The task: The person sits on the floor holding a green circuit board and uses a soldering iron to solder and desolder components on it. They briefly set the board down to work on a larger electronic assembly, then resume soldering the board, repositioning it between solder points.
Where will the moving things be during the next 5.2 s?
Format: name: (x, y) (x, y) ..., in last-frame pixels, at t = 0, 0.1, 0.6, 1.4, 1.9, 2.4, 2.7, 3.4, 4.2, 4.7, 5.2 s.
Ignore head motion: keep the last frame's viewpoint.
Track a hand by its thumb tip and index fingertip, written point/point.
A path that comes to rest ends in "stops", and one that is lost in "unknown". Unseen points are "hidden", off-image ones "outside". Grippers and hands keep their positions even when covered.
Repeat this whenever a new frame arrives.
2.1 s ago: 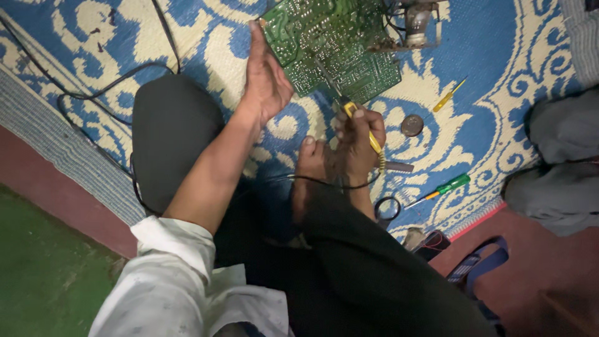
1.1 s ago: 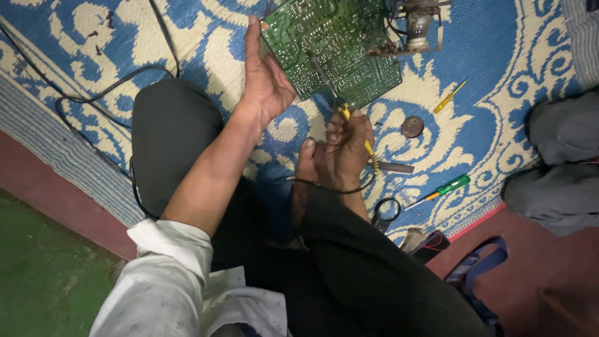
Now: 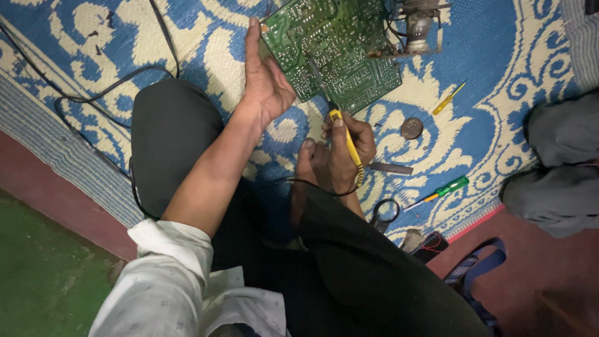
right hand: (340, 122)/(342, 117) (340, 123)/(342, 118) (341, 121)/(342, 118) (334, 125)/(335, 119) (333, 127)/(335, 119) (328, 123)/(330, 118) (324, 126)/(328, 117) (341, 122)/(343, 118) (335, 125)/(335, 120) (331, 123)/(331, 125) (325, 135)/(335, 126)

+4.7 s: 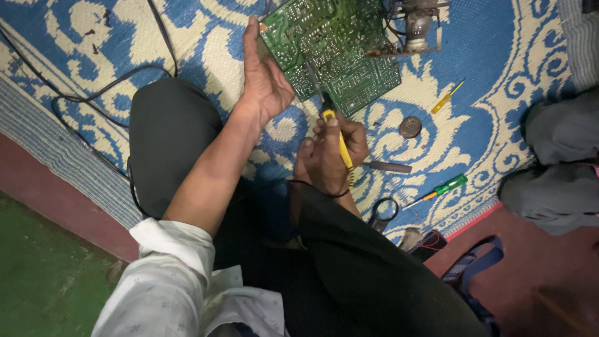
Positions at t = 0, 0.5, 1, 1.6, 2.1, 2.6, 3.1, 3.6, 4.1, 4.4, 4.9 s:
yellow soldering iron: (329, 116) (335, 120) (330, 117) (328, 117) (329, 117) (315, 119) (305, 120) (323, 119) stops
right hand: (330, 122)/(330, 124) (324, 135)/(335, 126) (336, 124)/(335, 122) (329, 124)/(331, 121) (334, 124)/(333, 125) (310, 123)/(316, 125) (300, 127)/(307, 122) (324, 128)/(327, 122) (319, 127)/(323, 122) (319, 128)/(321, 122) (322, 128)/(327, 121)

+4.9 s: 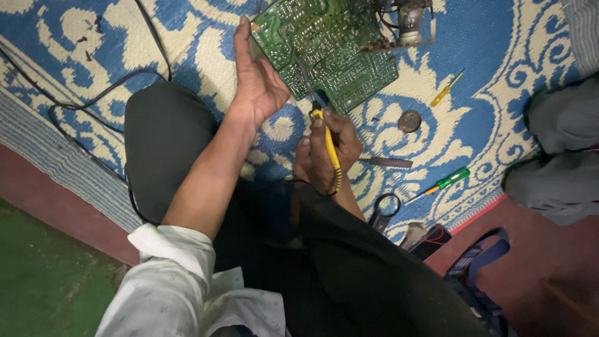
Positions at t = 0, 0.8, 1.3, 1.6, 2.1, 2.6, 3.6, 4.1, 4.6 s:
green circuit board: (324, 45) (325, 46) (326, 47) (325, 45) (325, 45) (326, 47) (327, 29) (319, 47) (300, 59)
yellow soldering iron: (317, 115) (323, 113) (326, 114) (324, 114) (309, 115) (351, 115) (334, 84) (301, 101) (371, 155)
left hand: (242, 19)/(287, 20) (244, 19)/(291, 20) (245, 17)/(292, 22) (244, 18)/(292, 22) (243, 17)/(292, 21) (243, 18)/(289, 17) (242, 16)/(286, 20) (239, 29)/(274, 25) (222, 33)/(265, 35)
right hand: (317, 125)/(322, 118) (324, 121)/(326, 116) (328, 121)/(330, 118) (328, 121)/(326, 120) (306, 121)/(313, 115) (360, 117)/(355, 121) (327, 75)/(338, 70) (292, 104)/(294, 85) (370, 159)/(373, 147)

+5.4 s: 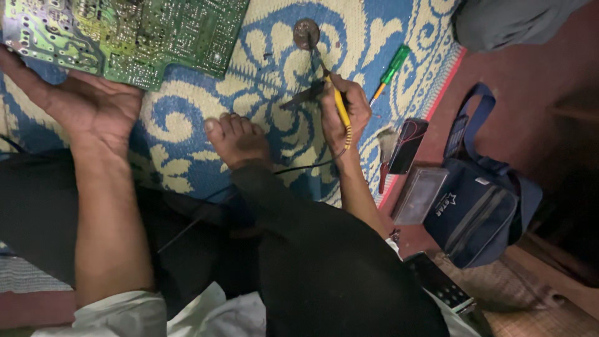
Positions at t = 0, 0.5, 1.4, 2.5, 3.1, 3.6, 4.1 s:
green circuit board: (129, 36) (131, 39) (145, 48) (160, 48) (150, 48) stops
yellow soldering iron: (333, 88) (336, 88) (339, 86) (391, 116) (390, 116) (367, 97) (365, 96)
left hand: (10, 57)/(75, 32) (14, 58)/(74, 29) (19, 50)/(81, 28) (56, 55)/(105, 36) (60, 56)/(102, 29) (54, 65)/(98, 38) (47, 64)/(92, 34)
right hand: (330, 86)/(334, 78) (333, 85)/(337, 78) (338, 81)/(340, 79) (392, 111)/(392, 106) (394, 113)/(389, 111) (369, 98)/(370, 92) (367, 96)/(366, 90)

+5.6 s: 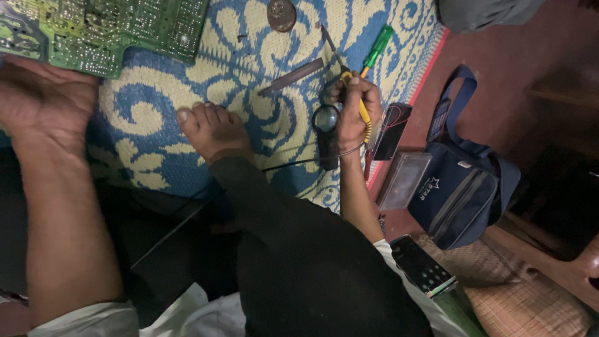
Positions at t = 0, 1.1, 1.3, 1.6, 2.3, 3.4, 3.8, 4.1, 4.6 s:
green circuit board: (103, 32) (118, 15) (118, 5) outside outside outside stops
yellow soldering iron: (350, 81) (346, 84) (319, 68) (212, 41) (174, 50) (173, 73) (163, 73) (166, 72) (169, 70)
left hand: outside/(38, 14) outside/(40, 15) outside outside outside outside stops
right hand: (357, 81)/(351, 82) (357, 82)/(351, 85) (335, 63)/(319, 66) (225, 38)/(224, 38) (182, 51)/(173, 40) (182, 82)/(184, 71) (172, 85)/(173, 74) (174, 79)/(178, 77) (177, 76)/(175, 71)

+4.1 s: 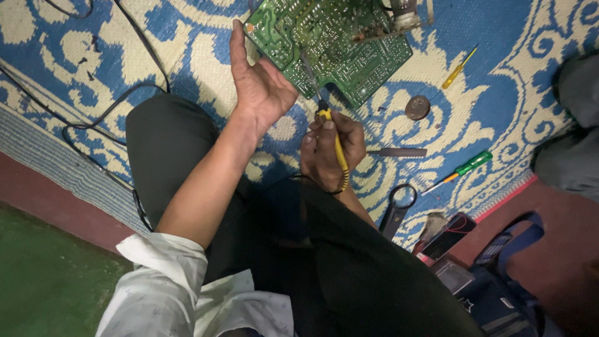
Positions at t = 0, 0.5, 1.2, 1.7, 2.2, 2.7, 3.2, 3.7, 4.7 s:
right hand: (329, 122)/(330, 121) (330, 121)/(330, 117) (325, 121)/(327, 117) (320, 120)/(324, 119) (322, 121)/(326, 117) (326, 121)/(329, 120) (329, 120)/(328, 120) (330, 120)/(329, 123) (315, 118)/(323, 122)

